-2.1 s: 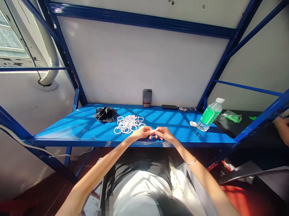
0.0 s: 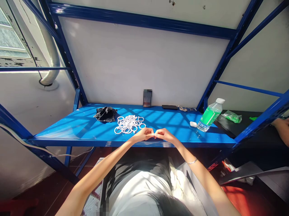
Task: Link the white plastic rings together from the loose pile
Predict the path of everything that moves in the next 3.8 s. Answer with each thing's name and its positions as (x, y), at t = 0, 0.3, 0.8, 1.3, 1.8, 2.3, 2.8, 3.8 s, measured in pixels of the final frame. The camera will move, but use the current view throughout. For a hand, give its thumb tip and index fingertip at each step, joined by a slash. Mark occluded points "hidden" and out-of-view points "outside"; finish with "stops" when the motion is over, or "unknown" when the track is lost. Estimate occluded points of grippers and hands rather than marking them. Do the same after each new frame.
left hand: (156, 135)/(153, 138) (156, 135)/(153, 138) (156, 134)/(153, 137) (156, 130)/(152, 130) (158, 136)/(153, 133) (157, 134)/(154, 130) (156, 132)/(155, 127) (156, 134)/(156, 129)
right hand: (154, 135)/(155, 139) (154, 136)/(155, 139) (155, 134)/(154, 133) (154, 131)/(154, 131) (155, 129)/(156, 129) stops

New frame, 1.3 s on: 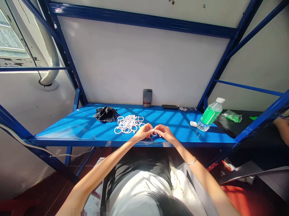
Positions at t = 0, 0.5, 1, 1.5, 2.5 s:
left hand: (155, 130)/(152, 130) (158, 136)/(153, 132) (157, 134)/(154, 130) stops

